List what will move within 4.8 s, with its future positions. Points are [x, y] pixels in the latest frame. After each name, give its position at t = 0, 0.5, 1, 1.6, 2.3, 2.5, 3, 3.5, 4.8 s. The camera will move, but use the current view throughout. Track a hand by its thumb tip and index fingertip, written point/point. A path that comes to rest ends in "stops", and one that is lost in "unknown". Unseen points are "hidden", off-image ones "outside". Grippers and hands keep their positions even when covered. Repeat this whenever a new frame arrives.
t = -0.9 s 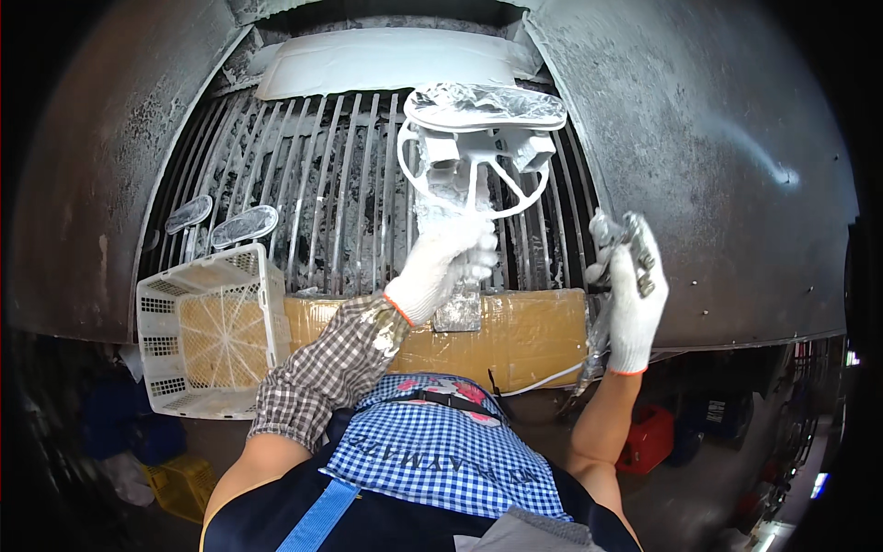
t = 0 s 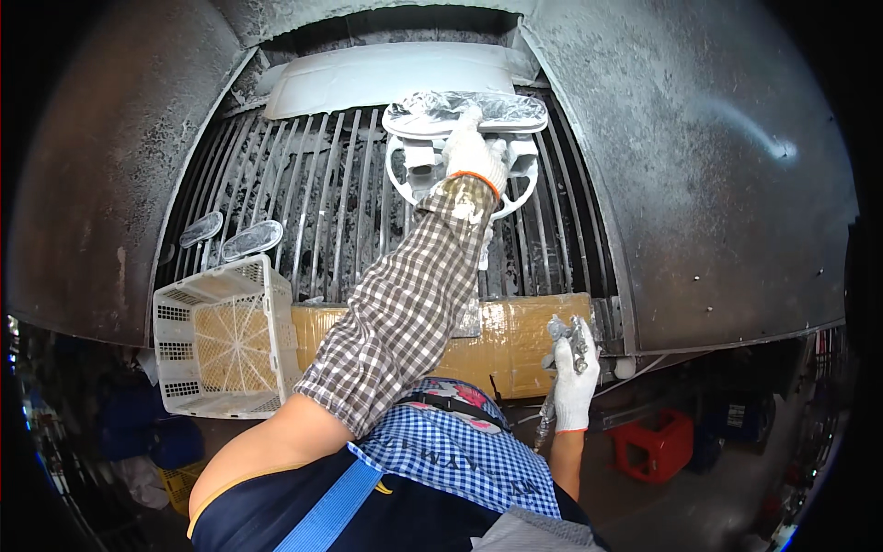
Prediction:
foil-masked white shoe sole: [465, 113] [354, 145] [271, 182] [273, 197] [272, 215] [274, 215] [313, 199] [330, 205] [335, 225]
paint-covered metal spray gun: [567, 342] [549, 337] [538, 334] [538, 335] [535, 333] [535, 333] [524, 309] [487, 273] [500, 238]
left hand: [498, 137]/[477, 116] [346, 162]/[353, 132] [260, 198]/[272, 170] [271, 207]/[282, 189] [264, 225]/[291, 209] [267, 226]/[295, 211] [312, 219]/[314, 179] [334, 227]/[333, 190] [325, 235]/[333, 209]
right hand: [562, 342]/[574, 321] [543, 336]/[555, 314] [532, 332]/[544, 309] [532, 332]/[544, 310] [529, 333]/[538, 310] [528, 334]/[538, 311] [522, 319]/[530, 284] [484, 310]/[494, 236] [513, 266]/[528, 209]

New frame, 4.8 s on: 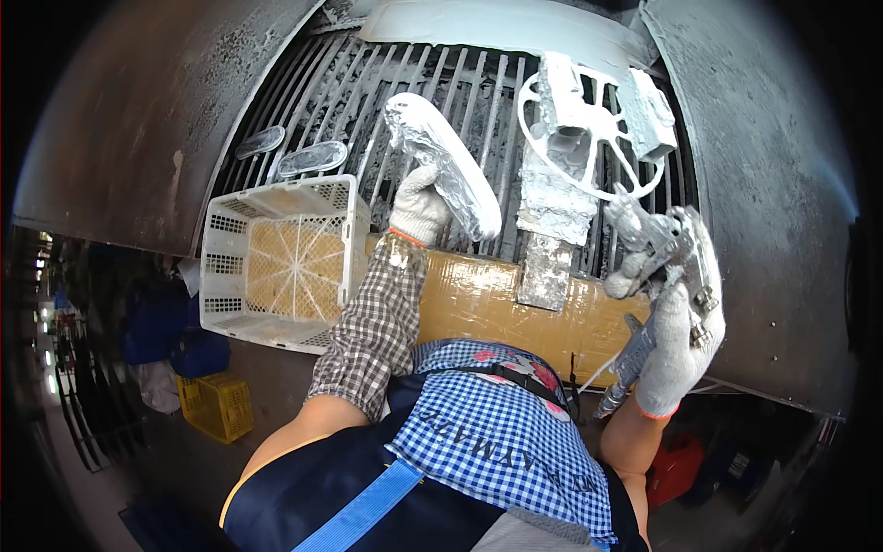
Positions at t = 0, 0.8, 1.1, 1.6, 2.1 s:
foil-masked white shoe sole: [444, 163] [430, 167] [438, 192] [424, 181] [406, 154]
paint-covered metal spray gun: [654, 246] [636, 281] [632, 303] [620, 308] [623, 314]
left hand: [427, 170]/[438, 143] [420, 170]/[431, 160] [438, 191]/[443, 182] [425, 180]/[432, 176] [462, 202]/[463, 211]
right hand: [665, 285]/[682, 224] [642, 302]/[653, 259] [631, 317]/[643, 283] [620, 319]/[633, 287] [613, 317]/[631, 298]

